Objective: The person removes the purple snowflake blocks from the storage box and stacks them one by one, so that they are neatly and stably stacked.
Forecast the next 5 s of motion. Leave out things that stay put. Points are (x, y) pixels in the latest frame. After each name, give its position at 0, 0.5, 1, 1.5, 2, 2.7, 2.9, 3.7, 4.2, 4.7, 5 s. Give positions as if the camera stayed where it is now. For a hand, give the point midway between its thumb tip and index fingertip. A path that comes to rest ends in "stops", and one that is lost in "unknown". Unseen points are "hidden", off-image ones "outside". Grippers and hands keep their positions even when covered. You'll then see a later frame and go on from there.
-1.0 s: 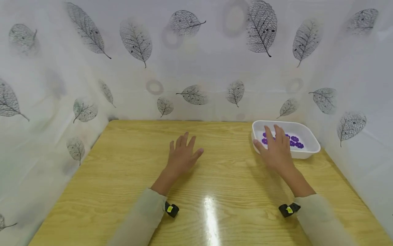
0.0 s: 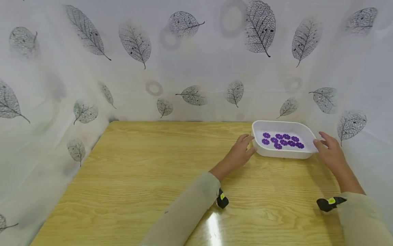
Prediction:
white plastic storage box: (285, 139) (286, 140) (285, 139) (284, 140) (278, 141) (265, 143) (261, 143) (240, 146) (227, 148) (219, 149) (215, 150)
left hand: (255, 142) (260, 139) (261, 139) (259, 140) (252, 141) (238, 142) (233, 142) (212, 147) (197, 149) (189, 151) (185, 153)
right hand: (318, 135) (318, 140) (318, 142) (317, 144) (311, 146) (296, 147) (290, 147) (270, 149) (257, 150) (249, 152) (246, 152)

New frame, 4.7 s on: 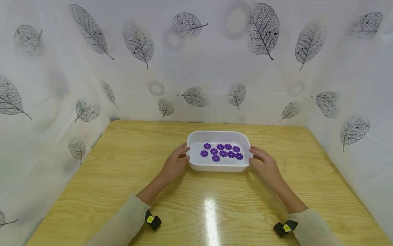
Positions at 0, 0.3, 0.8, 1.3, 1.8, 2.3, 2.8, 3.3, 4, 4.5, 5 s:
white plastic storage box: (219, 151) (215, 152) (209, 154) (206, 155) stops
purple snowflake block: (216, 159) (216, 159) (216, 159) (216, 159) (216, 159) (216, 159) (216, 159) (216, 159) (216, 159) (216, 159) (195, 161)
left hand: (189, 152) (185, 154) (179, 156) (175, 156) (173, 156) (173, 148) stops
right hand: (250, 154) (246, 155) (240, 156) (237, 158) (235, 159) (235, 159) (235, 154) (219, 149) (204, 158) (203, 161) (202, 162)

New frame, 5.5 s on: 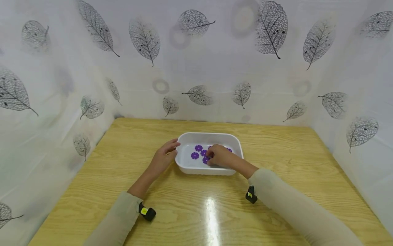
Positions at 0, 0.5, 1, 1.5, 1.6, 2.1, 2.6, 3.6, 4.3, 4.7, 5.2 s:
purple snowflake block: (206, 161) (206, 160) (205, 159) (205, 157) (205, 156) (212, 149) (234, 144) (259, 161) (258, 165) stops
right hand: (207, 162) (206, 161) (204, 161) (203, 159) (203, 158) (211, 150) (233, 145) (258, 161) (256, 165) (256, 164) (254, 156)

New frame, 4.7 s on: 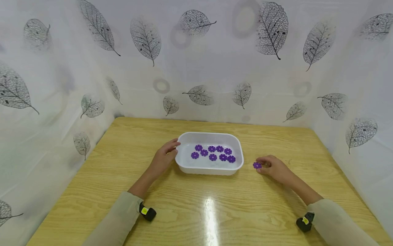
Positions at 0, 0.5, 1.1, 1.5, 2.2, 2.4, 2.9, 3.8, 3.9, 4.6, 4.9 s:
right hand: (256, 164) (254, 156) (230, 142) (214, 146) (209, 153) (209, 154) (210, 158) stops

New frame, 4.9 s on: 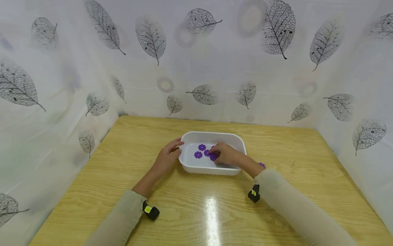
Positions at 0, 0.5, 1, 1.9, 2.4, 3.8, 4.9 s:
purple snowflake block: (214, 156) (214, 156) (214, 155) (213, 152) (216, 144) (262, 153) (262, 164)
right hand: (212, 158) (211, 158) (210, 158) (210, 154) (214, 146) (259, 153) (259, 165)

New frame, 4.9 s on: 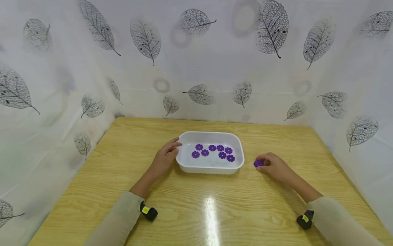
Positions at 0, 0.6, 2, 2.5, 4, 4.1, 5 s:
right hand: (256, 163) (256, 164) (257, 164) (257, 164) (258, 164) (258, 164) (239, 142)

